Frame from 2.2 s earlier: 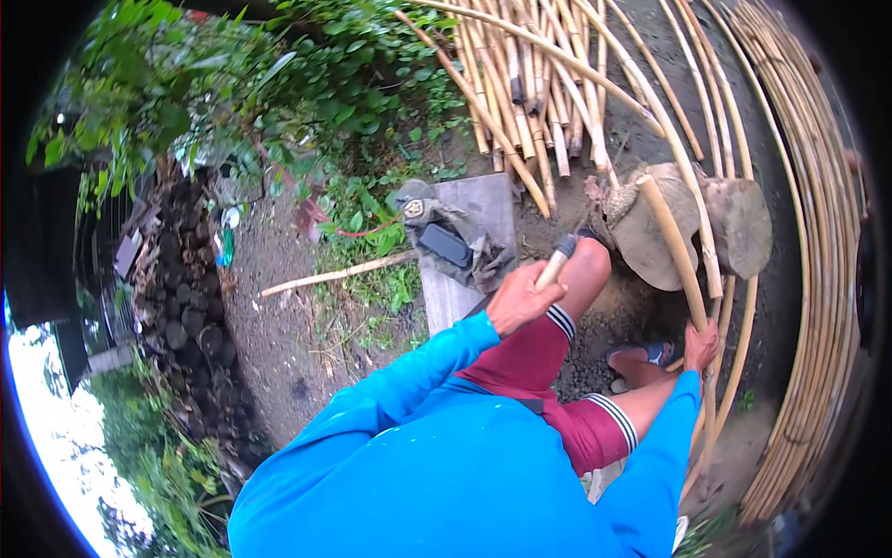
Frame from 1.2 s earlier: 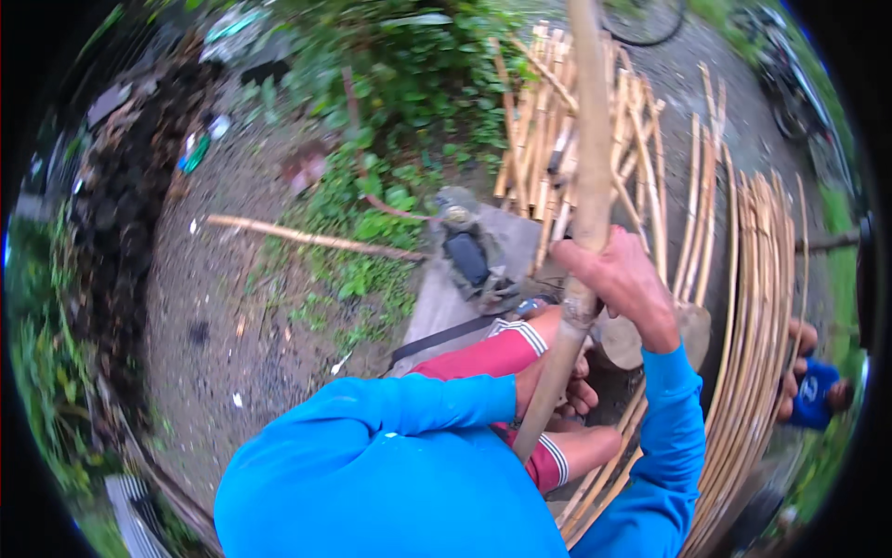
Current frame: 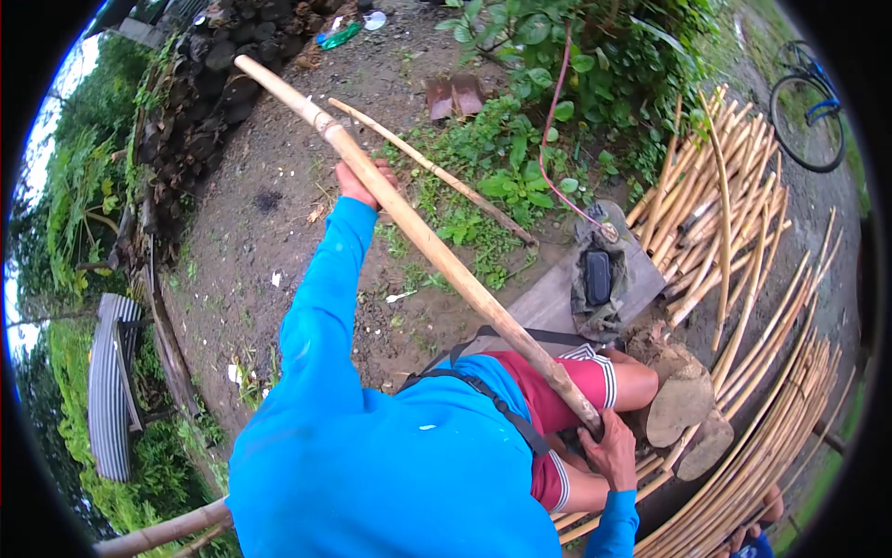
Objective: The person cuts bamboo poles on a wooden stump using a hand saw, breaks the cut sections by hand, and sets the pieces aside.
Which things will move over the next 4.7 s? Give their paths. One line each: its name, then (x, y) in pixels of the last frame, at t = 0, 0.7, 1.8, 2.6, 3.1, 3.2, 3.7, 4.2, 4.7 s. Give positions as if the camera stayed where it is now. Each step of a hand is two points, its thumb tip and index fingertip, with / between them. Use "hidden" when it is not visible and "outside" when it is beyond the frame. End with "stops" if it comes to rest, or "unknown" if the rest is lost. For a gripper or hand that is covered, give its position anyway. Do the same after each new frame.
hand saw with wooden handle: hidden hidden (722, 261) (726, 270) (730, 269) (729, 268) (704, 247) (697, 334) (686, 326)
short bamboo piece with a kink: (418, 234) (443, 176) (411, 180) stops
short smooth bamboo piece: (723, 202) (723, 202) (723, 202) (723, 202) (754, 271) (750, 277) (742, 257) (748, 335) (667, 412)
left hand: (353, 153)/(367, 161) (368, 122)/(376, 127) (704, 286)/(697, 289) (721, 282)/(719, 283) (726, 280)/(727, 284) (722, 280)/(723, 282) (704, 267)/(700, 264) (673, 361)/(670, 362) (658, 348)/(659, 348)
right hand: (584, 432)/(600, 419) (555, 304)/(575, 312) (645, 364)/(644, 371) unknown

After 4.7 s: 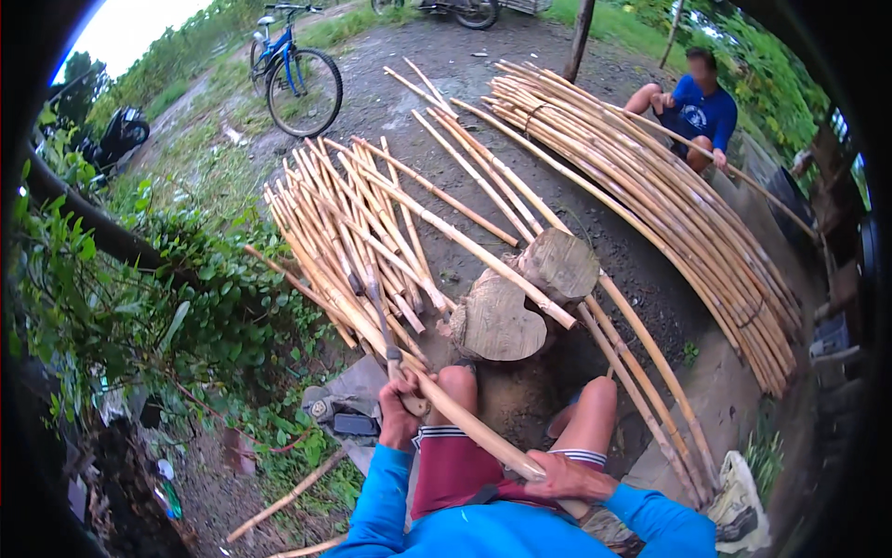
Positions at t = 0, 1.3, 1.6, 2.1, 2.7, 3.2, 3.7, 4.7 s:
hand saw with wooden handle: (392, 352) (277, 546) outside (254, 525) (449, 396) (414, 359) (417, 371) (423, 379)
short smooth bamboo piece: (443, 402) (310, 534) outside (309, 517) stops
long bamboo pole: (606, 352) (606, 352) (606, 352) (606, 352) (606, 352) (606, 352) (606, 352) (602, 305)
left hand: (407, 385)/(412, 380) (311, 555)/(309, 545) outside (285, 527)/(285, 522) (457, 422)/(457, 419) (428, 391)/(430, 390) (433, 398)/(434, 398) (436, 402)/(437, 402)
right hand: (524, 489)/(526, 471) (441, 494)/(440, 475) (372, 535)/(372, 520) (390, 532)/(376, 525) (554, 404)/(549, 406) (553, 403)/(555, 403) (595, 354)/(604, 346) (620, 322)/(618, 326)

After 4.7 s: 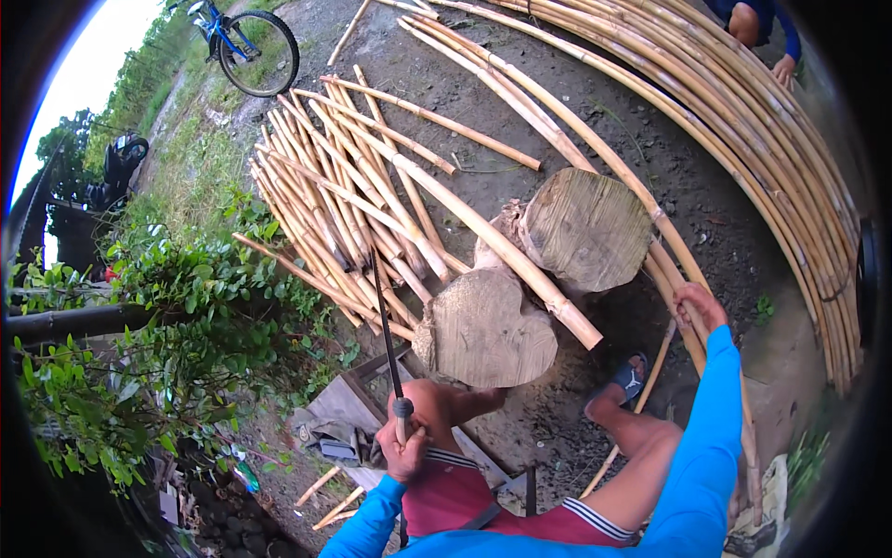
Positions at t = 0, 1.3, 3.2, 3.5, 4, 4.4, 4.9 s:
hand saw with wooden handle: (401, 399) (426, 390) (418, 387) (421, 387) (424, 385) (380, 387) (390, 383)
long bamboo pole: (658, 276) (573, 281) (539, 257) (548, 258) (561, 272) (565, 305) (584, 321)
left hand: (417, 429)/(421, 425) (433, 426)/(433, 423) (428, 422)/(429, 417) (431, 423)/(432, 418) (431, 421)/(432, 415) (408, 415)/(410, 408) (414, 416)/(417, 409)
right hand: (684, 294)/(681, 296) (705, 485)/(716, 480) (587, 331)/(613, 331) (590, 332)/(617, 336) (603, 321)/(613, 340) (585, 312)/(592, 325) (592, 312)/(595, 325)

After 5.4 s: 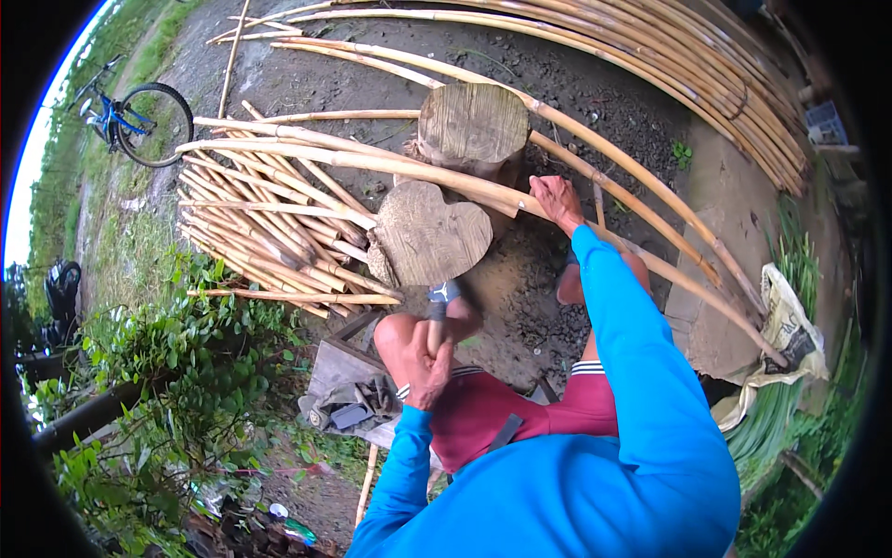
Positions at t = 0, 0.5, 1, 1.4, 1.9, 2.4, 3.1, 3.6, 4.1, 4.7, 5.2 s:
hand saw with wooden handle: (438, 306) (498, 247) (508, 236) (503, 243) (501, 259) (415, 294) (409, 290) (419, 286) (388, 286) (419, 279) (442, 245)
medium bamboo piece with a dark ring: (355, 146) (355, 146) (355, 146) (355, 146) (355, 146) (355, 146) (355, 146) (356, 155) (369, 141) (496, 229) (492, 256)
long bamboo pole: (481, 188) (477, 190) (482, 194) (481, 191) (480, 192) (477, 194) (492, 194) (516, 193) stops
left hand: (443, 335)/(435, 322) (494, 266)/(486, 279) (507, 250)/(498, 271) (500, 258)/(492, 282) (497, 273)/(488, 294) (429, 315)/(426, 307) (428, 313)/(427, 319) (436, 314)/(433, 312) (415, 307)/(419, 312) (435, 313)/(439, 310) (450, 289)/(455, 274)
right hand: (527, 180)/(533, 195) (535, 195)/(545, 208) (532, 195)/(547, 213) (529, 194)/(547, 211) (532, 194)/(546, 211) (533, 181)/(523, 200) (488, 181)/(489, 203) (488, 176)/(485, 183) (470, 160)/(505, 177) (613, 400)/(638, 393) (591, 428)/(603, 409)

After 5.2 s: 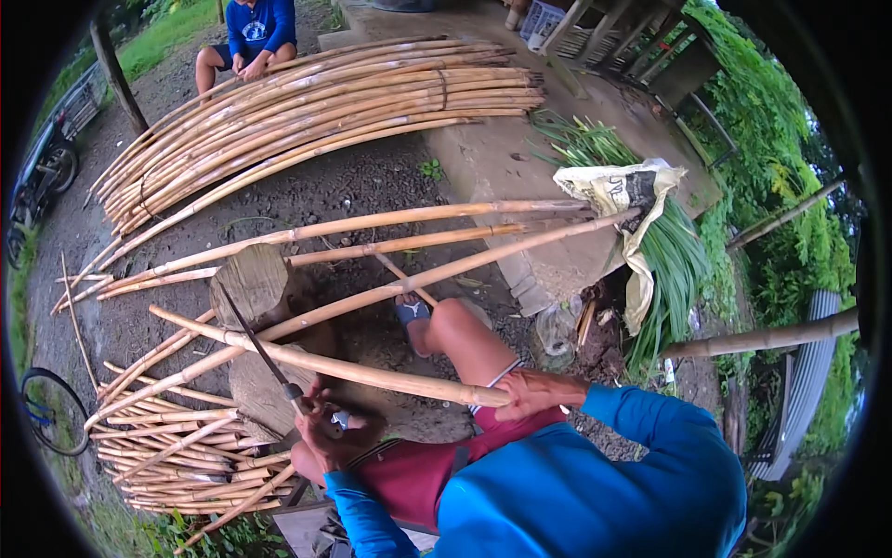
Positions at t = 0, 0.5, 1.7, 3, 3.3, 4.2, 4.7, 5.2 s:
hand saw with wooden handle: (288, 386) (291, 385) (304, 363) (337, 352) (364, 469) (411, 323) outside outside
medium bamboo piece with a dark ring: (334, 368) (331, 371) (324, 361) (225, 343) (330, 535) (201, 376) outside outside
left hand: (316, 412)/(315, 399) (317, 409)/(313, 396) (330, 382)/(332, 360) (380, 385)/(383, 374) (411, 482)/(398, 473) (450, 372)/(439, 360) outside outside
right hand: (501, 419)/(500, 399) (492, 419)/(502, 404) (477, 402)/(481, 398) (481, 293)/(485, 283) (404, 293)/(401, 283) (465, 272)/(458, 265) (338, 382)/(326, 376) outside

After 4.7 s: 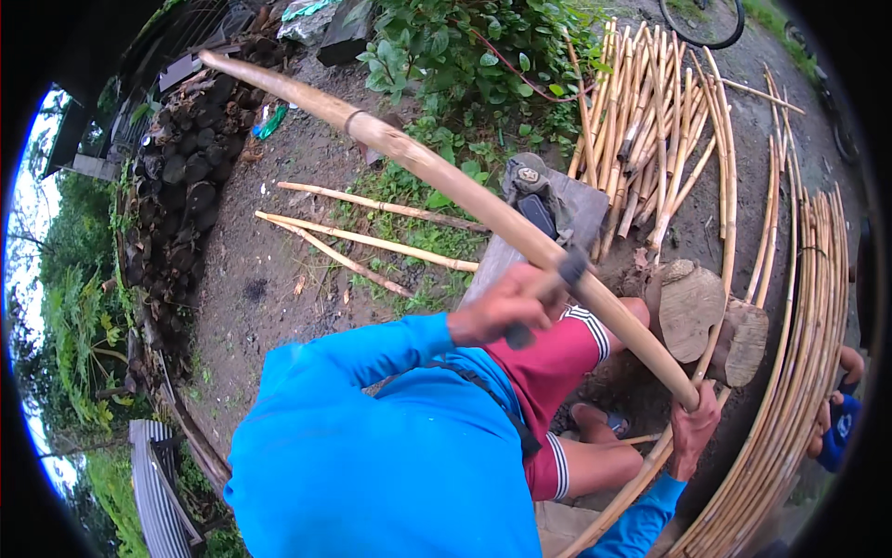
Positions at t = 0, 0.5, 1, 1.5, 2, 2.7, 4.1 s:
hand saw with wooden handle: (573, 265) (345, 218) (329, 180) (504, 111) (623, 330) (632, 303) (623, 288)
medium bamboo piece with a dark ring: (474, 199) (385, 240) (423, 241) stops
long bamboo pole: (721, 321) (721, 321) (721, 321) (697, 382) (688, 396) (705, 357) (682, 330)
left hand: (539, 318)/(572, 297) (351, 228)/(352, 230) (330, 189)/(336, 190) (500, 150)/(500, 153) (604, 351)/(599, 349) (619, 315)/(611, 319) (607, 293)/(597, 300)
right hand: (677, 395)/(690, 394) (461, 301)/(475, 288) (560, 326)/(576, 316) (670, 413)/(684, 420) (651, 429)/(656, 435) (673, 393)/(675, 398) (665, 366)/(669, 371)

